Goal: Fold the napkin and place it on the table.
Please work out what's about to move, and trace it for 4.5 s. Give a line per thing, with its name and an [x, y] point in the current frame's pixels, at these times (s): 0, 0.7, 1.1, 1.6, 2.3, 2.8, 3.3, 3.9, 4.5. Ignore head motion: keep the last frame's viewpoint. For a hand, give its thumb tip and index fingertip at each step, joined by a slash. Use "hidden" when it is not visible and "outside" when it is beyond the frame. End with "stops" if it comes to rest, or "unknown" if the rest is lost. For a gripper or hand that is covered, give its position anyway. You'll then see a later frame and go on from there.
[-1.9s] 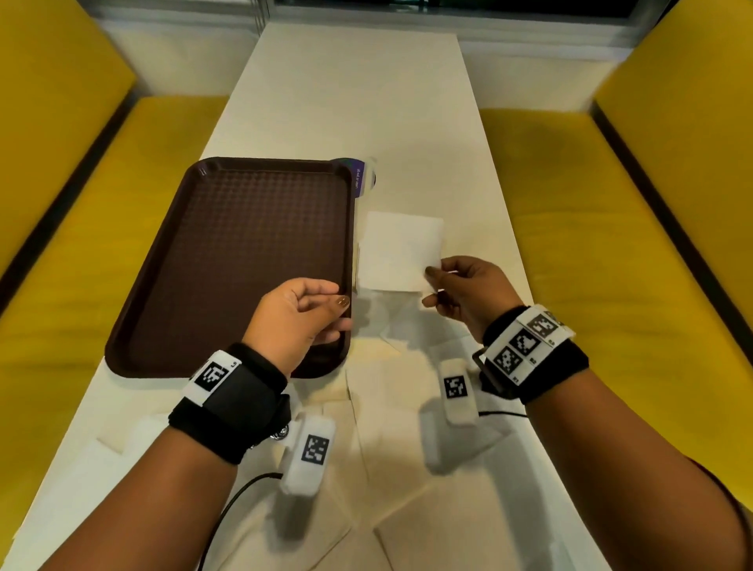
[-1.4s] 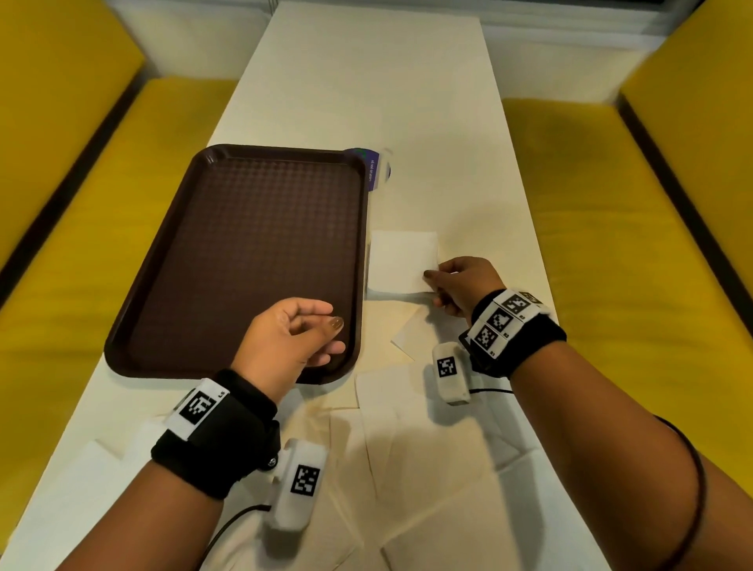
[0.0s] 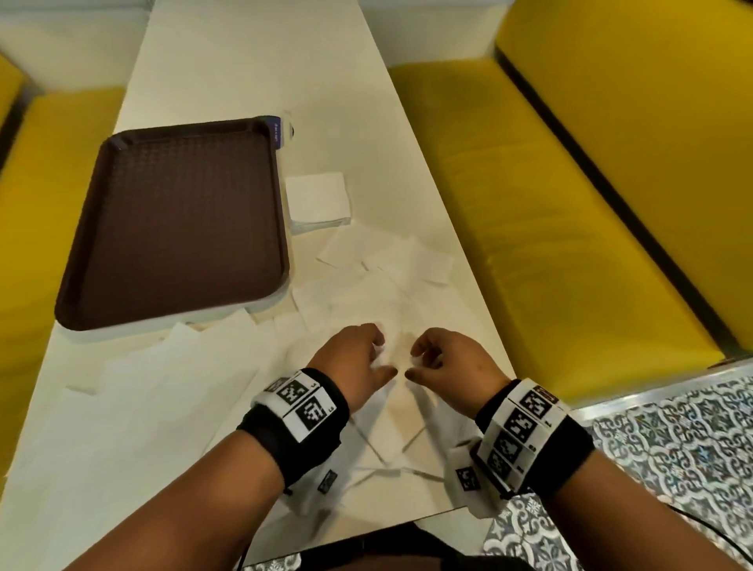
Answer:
white paper napkin: [398, 383] [376, 335] [342, 334] [306, 330] [283, 327] [287, 329] [300, 346] [308, 361] [296, 343]
left hand: [395, 362]/[383, 340] [350, 315]/[343, 326] [313, 308]/[303, 285] [269, 300]/[270, 293] [237, 287]/[249, 308] [246, 311]/[256, 317] [269, 331]/[278, 329] [281, 345]/[280, 350] [267, 328]/[268, 333]
right hand: [405, 369]/[412, 354] [411, 319]/[428, 302] [370, 318]/[372, 291] [340, 287]/[341, 298] [313, 305]/[318, 283] [312, 297]/[317, 272] [306, 308]/[311, 308] [303, 299]/[310, 305] [308, 297]/[307, 298]

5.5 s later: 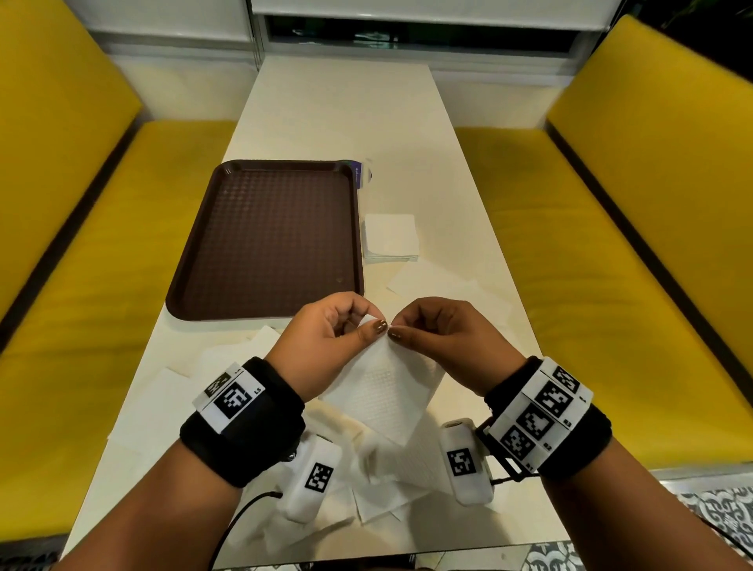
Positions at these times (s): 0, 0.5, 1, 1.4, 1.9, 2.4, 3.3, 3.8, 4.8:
white paper napkin: [386, 379] [382, 334] [391, 276] [399, 233] [392, 223] [390, 231] stops
white paper napkin: hidden hidden hidden hidden hidden hidden [420, 416] [423, 409] [396, 357]
left hand: [387, 320]/[383, 321] [370, 316]/[366, 305] [369, 280]/[362, 273] [368, 250]/[365, 244] [344, 253]/[342, 248] [343, 256]/[341, 251] [408, 389]/[392, 376] [410, 395]/[393, 367] [378, 337]/[377, 308]
right hand: [392, 330]/[391, 335] [430, 310]/[423, 318] [420, 299]/[422, 304] [424, 252]/[428, 249] [413, 234]/[417, 231] [411, 236]/[422, 236] [456, 390]/[472, 407] [450, 391]/[455, 398] [426, 342]/[429, 320]

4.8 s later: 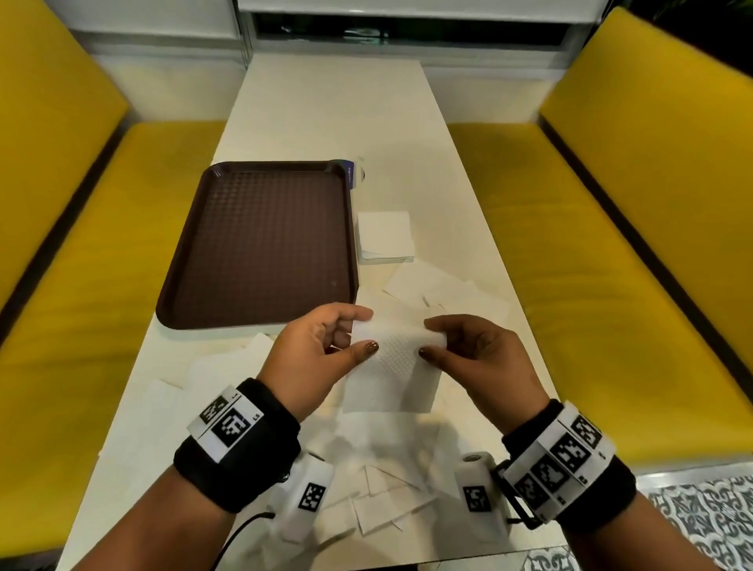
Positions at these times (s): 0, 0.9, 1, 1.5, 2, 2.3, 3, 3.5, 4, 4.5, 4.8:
white paper napkin: [393, 365] [383, 365] [379, 363] [388, 376] [384, 388] [383, 382] [397, 329] [410, 276] [389, 229] stops
left hand: [374, 344]/[373, 315] [354, 334]/[367, 334] [349, 331]/[365, 332] [373, 360]/[378, 343] [366, 334]/[368, 336] [370, 329]/[372, 333] [355, 280]/[363, 289] [379, 285]/[374, 276] [359, 247]/[355, 243] [348, 263]/[348, 259] [349, 268]/[349, 266]
right hand: [424, 349]/[426, 326] [417, 320]/[411, 333] [412, 326]/[405, 340] [401, 335]/[398, 336] [391, 339]/[388, 343] [394, 337]/[392, 341] [425, 306]/[415, 306] [430, 285]/[426, 287] [417, 248]/[419, 250] [407, 237]/[413, 238] [406, 245]/[413, 245]

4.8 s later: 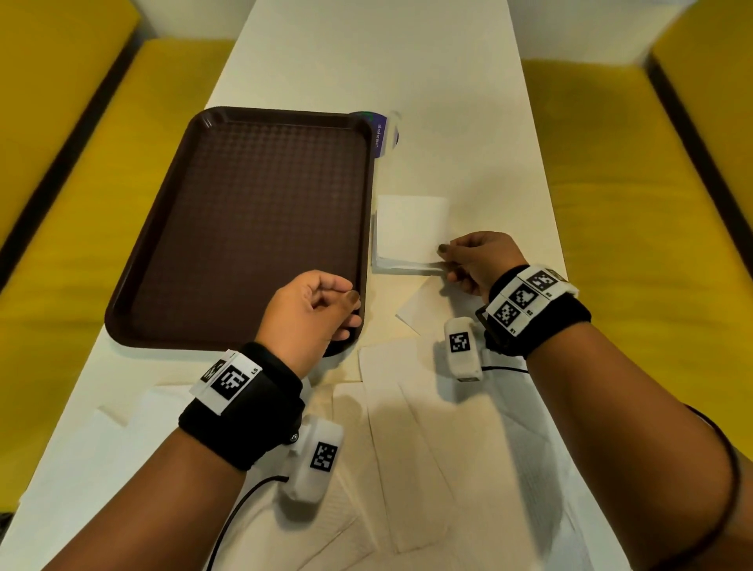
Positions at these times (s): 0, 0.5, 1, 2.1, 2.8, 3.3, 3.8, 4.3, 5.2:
white paper napkin: hidden hidden [475, 549] [501, 543] [541, 566] [414, 543] [291, 526] [286, 528] [295, 527]
left hand: [351, 292]/[351, 287] [386, 331]/[387, 332] [464, 452]/[454, 448] [493, 514]/[469, 453] [517, 516]/[484, 497] [378, 442]/[363, 374] [268, 430]/[262, 424] [262, 436]/[284, 401] [282, 446]/[279, 409]
right hand: [437, 252]/[447, 254] [461, 289]/[475, 295] [510, 469]/[523, 455] [510, 503]/[558, 453] [577, 490]/[589, 491] [498, 453]/[524, 415] [386, 428]/[388, 425] [365, 417]/[361, 429] [334, 454]/[345, 413]

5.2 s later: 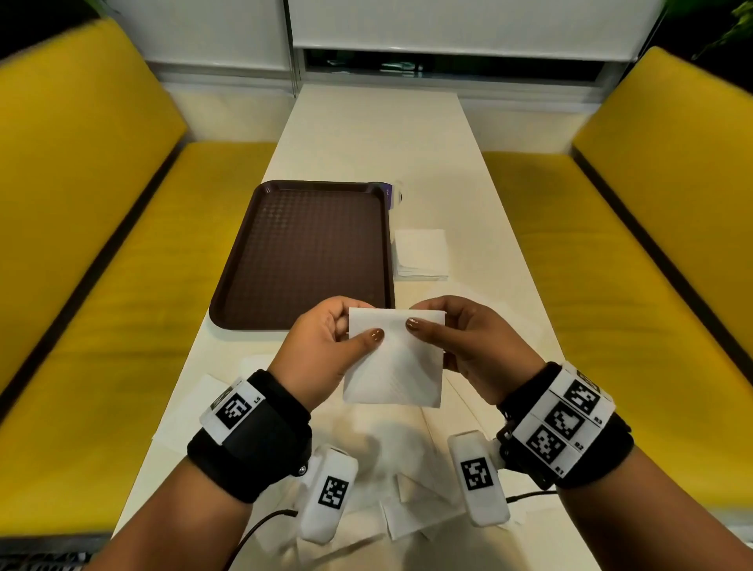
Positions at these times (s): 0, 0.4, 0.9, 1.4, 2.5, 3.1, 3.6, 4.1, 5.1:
white paper napkin: [395, 357] [399, 366] [412, 361] [427, 326] [435, 235] [423, 248] stops
white paper napkin: hidden hidden hidden hidden hidden hidden hidden [491, 397] [495, 374]
left hand: [376, 332]/[371, 315] [386, 317]/[385, 312] [394, 315]/[395, 319] [388, 291]/[399, 294] [388, 269]/[384, 263] [378, 276]/[376, 272] [422, 316]/[419, 312] [475, 374]/[468, 364] [472, 361]/[453, 346]
right hand: [410, 323]/[409, 315] [408, 319]/[406, 324] [411, 315]/[409, 321] [462, 290]/[457, 297] [453, 250]/[456, 250] [438, 255]/[447, 258] [465, 286]/[476, 285] [508, 389]/[520, 378] [515, 356]/[519, 370]

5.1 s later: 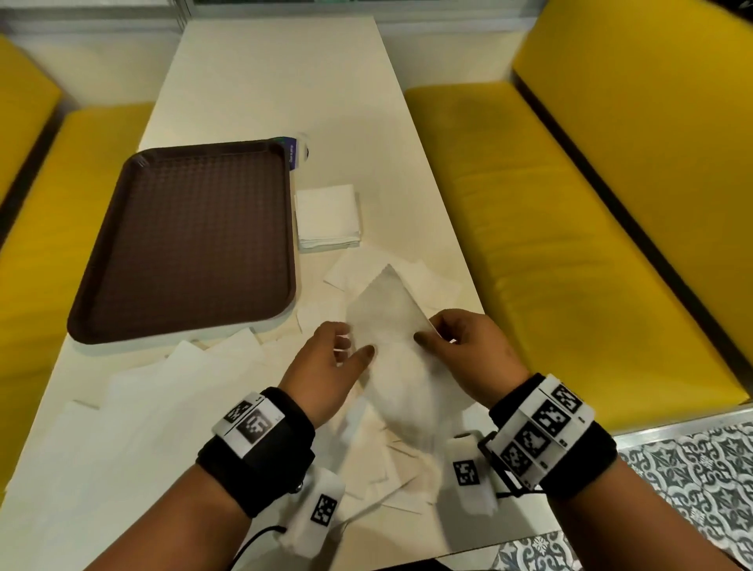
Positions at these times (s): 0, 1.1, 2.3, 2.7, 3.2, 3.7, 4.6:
white paper napkin: [400, 350] [283, 354] [273, 339] [271, 337] [281, 345] [293, 371] [293, 347]
left hand: [371, 341]/[354, 324] [244, 327]/[240, 313] [236, 313]/[246, 302] [234, 307]/[241, 302] [243, 312]/[248, 303] [265, 325]/[271, 320] [255, 286]/[275, 296]
right hand: [417, 329]/[422, 343] [307, 316]/[309, 317] [302, 330]/[316, 336] [303, 340]/[313, 343] [301, 328]/[321, 309] [295, 323]/[299, 328] [340, 304]/[330, 308]

